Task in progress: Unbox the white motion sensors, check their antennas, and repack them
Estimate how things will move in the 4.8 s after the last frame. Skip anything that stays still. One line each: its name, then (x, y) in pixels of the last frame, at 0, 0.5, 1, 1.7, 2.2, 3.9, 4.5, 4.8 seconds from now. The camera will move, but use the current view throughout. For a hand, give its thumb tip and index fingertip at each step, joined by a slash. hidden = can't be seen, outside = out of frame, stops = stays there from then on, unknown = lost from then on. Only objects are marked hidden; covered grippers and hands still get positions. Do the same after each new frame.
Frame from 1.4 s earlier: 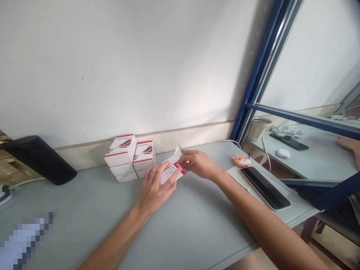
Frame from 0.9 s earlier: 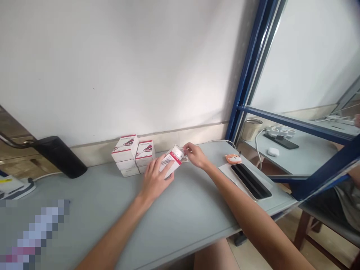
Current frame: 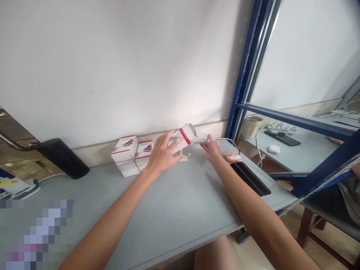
white and red sensor box: (180, 139) (177, 147) (171, 150) stops
white motion sensor: (199, 140) (202, 141) (177, 149) (166, 167) (162, 167) (169, 176) (164, 177) (164, 177)
clear plastic bag: (200, 140) (201, 141) (181, 147) (188, 141) (176, 148) stops
left hand: (177, 150)/(181, 140) (179, 153)/(182, 144) (167, 159)/(171, 156) (163, 169)/(163, 163) (157, 168)/(162, 163) (164, 171)/(174, 176) (161, 170)/(168, 178) (161, 170)/(168, 177)
right hand: (208, 134)/(208, 138) (211, 138)/(213, 142) (187, 138)/(190, 142) (198, 137)/(202, 138) (184, 147)/(182, 141) (197, 133)/(193, 138) (208, 129)/(205, 135) (213, 127)/(210, 134)

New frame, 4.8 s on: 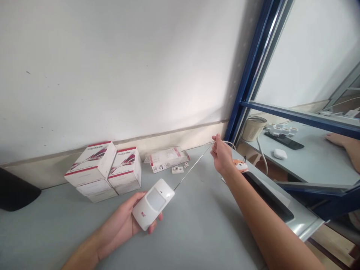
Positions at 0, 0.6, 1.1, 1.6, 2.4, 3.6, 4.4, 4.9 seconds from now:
white motion sensor: (154, 204) (151, 206) (153, 203) (153, 196) (153, 196) (153, 199) (157, 188) (156, 183)
clear plastic bag: (170, 157) (170, 157) (170, 157) (171, 158) (187, 157) (174, 165) (162, 164) (157, 175)
left hand: (149, 194)/(160, 204) (150, 193)/(160, 199) (148, 193)/(160, 197) (144, 192)/(158, 187) (144, 193)/(158, 188) (143, 191)/(151, 178) (153, 200)/(146, 191) (157, 201)/(158, 189)
right hand: (217, 131)/(213, 139) (202, 146)/(195, 146) (172, 167)/(158, 175) (178, 162)/(179, 153) (198, 148)/(201, 147) (187, 150)/(182, 151) (157, 191)/(157, 172) (159, 207)/(155, 189)

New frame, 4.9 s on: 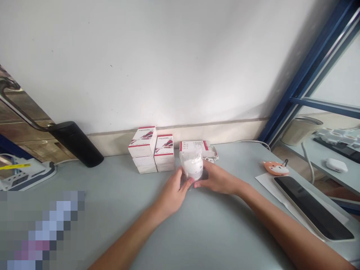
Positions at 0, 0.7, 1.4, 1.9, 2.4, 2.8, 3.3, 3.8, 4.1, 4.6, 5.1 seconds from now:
white and red sensor box: (194, 148) (194, 148) (194, 148) (194, 148) (194, 148) (194, 148) (194, 148) (194, 148) (194, 148) (204, 145) (216, 149)
white motion sensor: (192, 165) (186, 165) (182, 159) (186, 160) (189, 165) (188, 171) (184, 161) (186, 182) (217, 140) (229, 137) (224, 137)
clear plastic bag: (192, 159) (185, 163) (182, 158) (186, 160) (189, 165) (188, 171) (183, 160) (186, 183) (214, 142) (227, 138) (225, 137)
left hand: (194, 179)/(193, 170) (189, 167)/(184, 163) (176, 159)/(174, 149) (190, 172)/(179, 155) (187, 172)/(182, 157) (177, 161)/(187, 158) (171, 156)/(182, 168) (192, 172)/(190, 174) (197, 160)/(196, 157) (196, 151)/(196, 143) (200, 154)/(204, 140)
right hand: (194, 185)/(190, 170) (197, 181)/(191, 171) (206, 152)/(203, 152) (203, 154)/(202, 158) (203, 158)/(204, 161) (202, 159)/(205, 165) (200, 159)/(204, 165) (188, 200)/(176, 167) (207, 151)/(225, 125) (221, 139)/(238, 131) (218, 140)/(234, 128)

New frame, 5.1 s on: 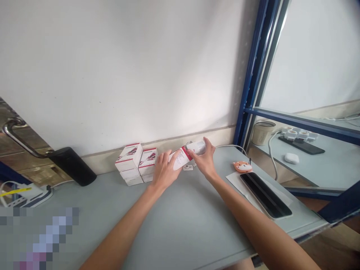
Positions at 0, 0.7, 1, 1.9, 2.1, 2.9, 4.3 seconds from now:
white and red sensor box: (179, 158) (164, 178) (165, 178) (164, 186) stops
white motion sensor: (196, 147) hidden hidden (162, 180) (161, 180) hidden hidden
clear plastic bag: (196, 147) (175, 156) (161, 162) (162, 180) (161, 180) hidden hidden
small white mounting bracket: (188, 167) hidden hidden (189, 167) (182, 159) (161, 191) (163, 183)
left hand: (179, 163)/(179, 151) (170, 183)/(158, 165) (176, 187)/(158, 168) (159, 190)/(148, 185) (160, 190)/(147, 185) (165, 199)/(154, 195) (164, 194)/(153, 177)
right hand: (189, 150)/(205, 138) (169, 172)/(167, 175) (169, 174)/(164, 169) (187, 168)/(188, 168) (182, 161)/(183, 159) (167, 188)/(165, 193) (167, 174)/(167, 174)

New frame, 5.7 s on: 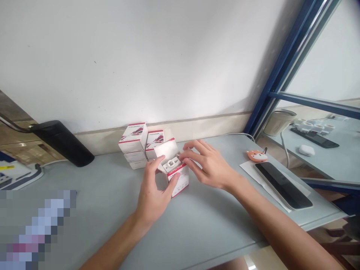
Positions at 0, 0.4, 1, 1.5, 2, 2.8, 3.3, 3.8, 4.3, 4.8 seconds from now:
white and red sensor box: (176, 173) (176, 174) (173, 173) (163, 163) (154, 137) (199, 126) (225, 121) (226, 120) (224, 125) (224, 125)
white and red sensor box: (133, 136) (133, 136) (133, 136) (133, 136) (133, 136) (181, 130) (209, 123) (209, 121) (202, 124) (178, 152)
stack of white and red boxes: (145, 151) (145, 151) (145, 151) (145, 151) (145, 151) (195, 148) (217, 141) (217, 141) stops
left hand: (175, 175)/(163, 157) (174, 175)/(167, 162) (170, 173)/(161, 160) (148, 159)/(145, 155) unknown
right hand: (187, 161)/(181, 161) (184, 157)/(180, 161) (181, 164)/(178, 162) (173, 188)/(172, 151) (167, 149)/(151, 141) (214, 131)/(206, 127) (238, 125)/(231, 120) (238, 125)/(231, 119) (238, 127)/(242, 118) (191, 151)/(194, 141)

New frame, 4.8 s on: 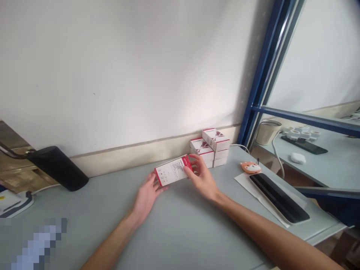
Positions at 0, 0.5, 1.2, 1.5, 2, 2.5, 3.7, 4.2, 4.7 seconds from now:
white and red sensor box: (173, 170) (174, 179) (177, 183) (177, 180) (169, 182) (159, 179) (144, 186) stops
white motion sensor: hidden hidden hidden hidden hidden (182, 167) (164, 188) (171, 188) (177, 199)
clear plastic bag: hidden hidden (180, 185) (176, 180) (181, 172) (185, 165) (182, 159) (171, 169) (171, 169)
left hand: (157, 174)/(163, 169) (178, 193)/(169, 173) (172, 193)/(174, 182) (170, 188)/(168, 173) (171, 188)/(174, 177) (162, 187)/(166, 168) (168, 189)/(166, 175) (170, 194)/(170, 171) (179, 193)/(178, 179)
right hand: (185, 168)/(188, 158) (176, 192)/(177, 171) (196, 168)/(188, 166) (195, 174)/(181, 174) (183, 178)/(181, 178) (199, 159)/(198, 163) (197, 164)/(196, 161) (182, 177)/(181, 182) (182, 178)/(188, 184)

